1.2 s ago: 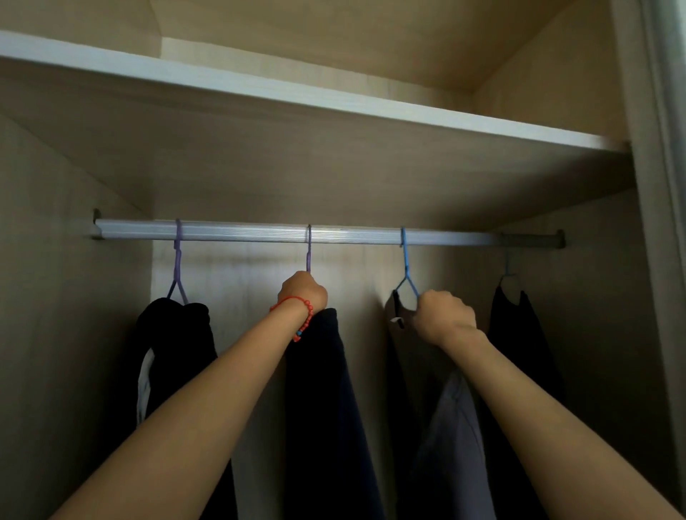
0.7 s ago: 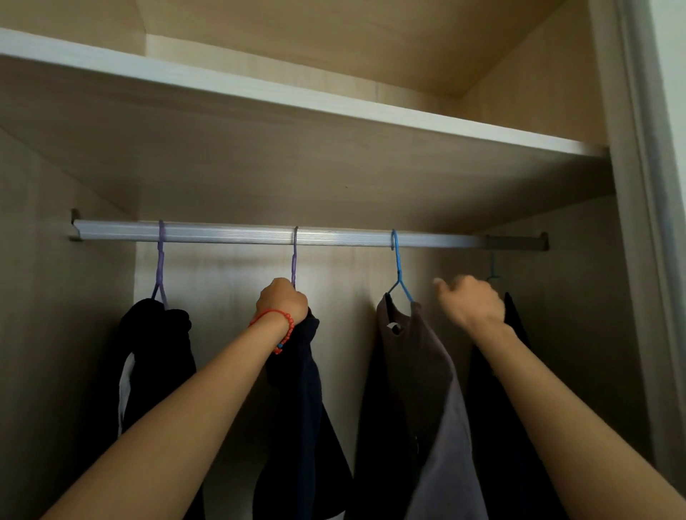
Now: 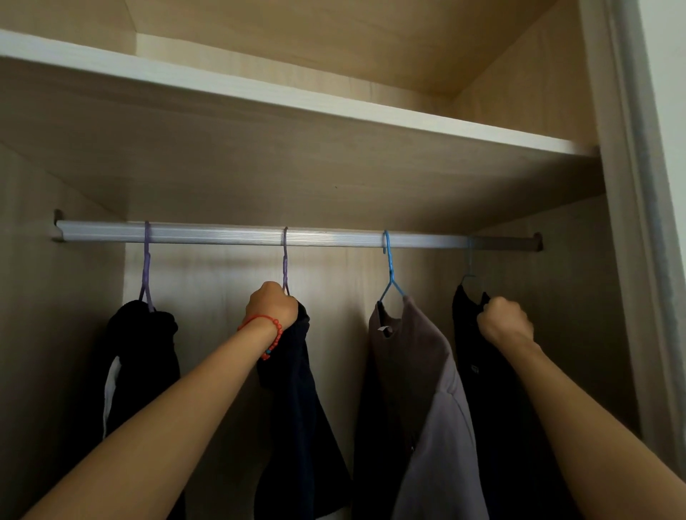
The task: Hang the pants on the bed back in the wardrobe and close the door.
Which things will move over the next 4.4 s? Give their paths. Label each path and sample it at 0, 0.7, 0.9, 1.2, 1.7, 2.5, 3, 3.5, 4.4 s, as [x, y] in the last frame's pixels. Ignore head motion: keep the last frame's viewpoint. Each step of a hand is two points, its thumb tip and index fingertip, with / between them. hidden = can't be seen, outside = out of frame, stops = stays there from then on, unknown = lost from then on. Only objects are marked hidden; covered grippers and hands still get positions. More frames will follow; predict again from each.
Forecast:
navy pants on purple hanger: [295, 405] [291, 413] [292, 423] [304, 433] [315, 451] outside hidden hidden hidden
black top on teal hanger: [495, 402] [487, 409] [494, 426] [494, 426] [494, 426] [494, 426] hidden hidden hidden
white sliding wardrobe door: [662, 204] [662, 204] [662, 204] [662, 204] outside hidden hidden hidden hidden
left hand: [284, 298]/[281, 303] [284, 297]/[286, 310] [294, 303]/[296, 317] [307, 304]/[307, 313] [307, 313]/[315, 332] [245, 356]/[250, 318] unknown
right hand: [486, 313]/[488, 318] [490, 316]/[495, 322] [498, 309]/[499, 311] [605, 276]/[605, 242] [652, 318]/outside [502, 336]/[562, 285] [165, 402]/[276, 326] outside outside

